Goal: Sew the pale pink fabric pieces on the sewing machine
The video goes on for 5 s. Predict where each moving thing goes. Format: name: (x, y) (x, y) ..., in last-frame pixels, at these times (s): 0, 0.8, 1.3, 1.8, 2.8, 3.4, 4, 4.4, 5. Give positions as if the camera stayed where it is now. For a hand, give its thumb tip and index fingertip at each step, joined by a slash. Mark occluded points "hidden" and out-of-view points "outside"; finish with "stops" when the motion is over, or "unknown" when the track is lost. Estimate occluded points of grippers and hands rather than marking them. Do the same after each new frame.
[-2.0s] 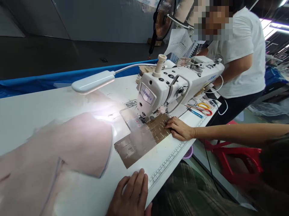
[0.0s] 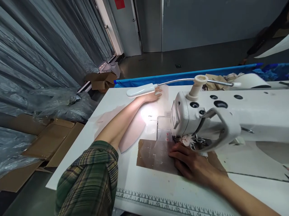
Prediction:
left hand: (159, 95)/(159, 93) (150, 95)/(151, 94) (145, 121)/(146, 119) (158, 149)/(148, 146) (164, 182)/(165, 181) (165, 177)/(166, 177) (166, 179)/(168, 180) (165, 179)/(168, 181) (168, 178)/(170, 170)
right hand: (177, 161)/(169, 157) (176, 161)/(169, 159) (185, 152)/(178, 153) (179, 159)/(170, 155) (185, 148)/(178, 145) (182, 152)/(173, 147) (183, 153)/(172, 146) (185, 155)/(174, 147) (185, 160)/(174, 156)

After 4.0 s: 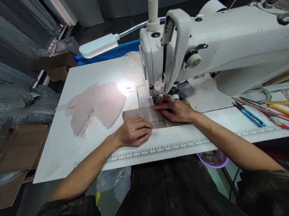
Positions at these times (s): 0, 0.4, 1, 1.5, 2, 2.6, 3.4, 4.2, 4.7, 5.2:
sheer pale pink fabric strip: (148, 112) (148, 112) (149, 110) (149, 109) (149, 110) (150, 112) (151, 111) (149, 107) (147, 105) (148, 108)
left hand: (150, 134)/(152, 134) (150, 134)/(152, 135) (150, 131)/(152, 125) (151, 110)/(152, 104) (151, 111)/(153, 102) (151, 111)/(153, 106) (152, 115)/(153, 110) (152, 107)/(151, 103) (143, 100)/(142, 92) (152, 127)/(155, 123)
right hand: (163, 111)/(153, 109) (164, 112)/(154, 110) (165, 117)/(156, 117) (164, 115)/(155, 115) (165, 114)/(155, 113) (165, 114)/(155, 115) (165, 114)/(156, 113) (164, 114)/(155, 109) (170, 103)/(163, 103) (165, 112)/(155, 110)

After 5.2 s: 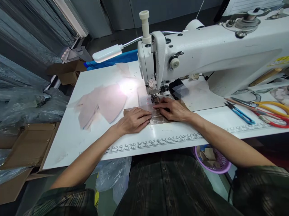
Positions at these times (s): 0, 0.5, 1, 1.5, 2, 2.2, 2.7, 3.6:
sheer pale pink fabric strip: (146, 105) (147, 101) (145, 100) (145, 98) (144, 96) (144, 95) (142, 92) (139, 89)
left hand: (149, 122)/(152, 118) (150, 121)/(152, 120) (149, 121)/(153, 118) (149, 120)/(153, 113) (148, 117)/(152, 109) (148, 116)/(152, 108) (149, 114)/(151, 104) (148, 110)/(150, 96)
right hand: (161, 109)/(153, 107) (161, 111)/(153, 109) (159, 111)/(154, 107) (160, 110)/(153, 107) (159, 111)/(153, 108) (159, 110)/(152, 107) (164, 104)/(159, 104) (164, 102)/(159, 102)

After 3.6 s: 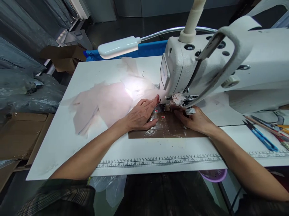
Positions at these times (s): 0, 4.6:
sheer pale pink fabric strip: (149, 94) (144, 76)
left hand: (158, 120)/(161, 104) (75, 100)/(78, 98)
right hand: (176, 113)/(170, 111) (174, 151)/(162, 151)

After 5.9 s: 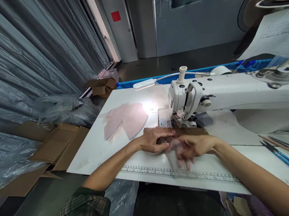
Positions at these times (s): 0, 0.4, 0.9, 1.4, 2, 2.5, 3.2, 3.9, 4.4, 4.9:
sheer pale pink fabric piece: (177, 156) (173, 137) (170, 134) (169, 134) (164, 137) (167, 135) (181, 165) (175, 155) (174, 173) (176, 141)
left hand: (169, 147)/(178, 137) (165, 131)/(161, 132) (157, 119)/(153, 123) (157, 120)/(152, 122) (158, 121)/(153, 123) (155, 119)/(150, 120) (176, 143)/(173, 142) (182, 172)/(189, 166) (170, 159)/(166, 158) (153, 122)/(152, 119)
right hand: (179, 161)/(167, 156) (176, 134)/(178, 134) (175, 124)/(179, 129) (175, 122)/(179, 129) (177, 127)/(179, 133) (176, 124)/(179, 132) (170, 132)/(169, 147) (164, 142)/(160, 145) (190, 170)/(174, 171) (183, 129)/(186, 135)

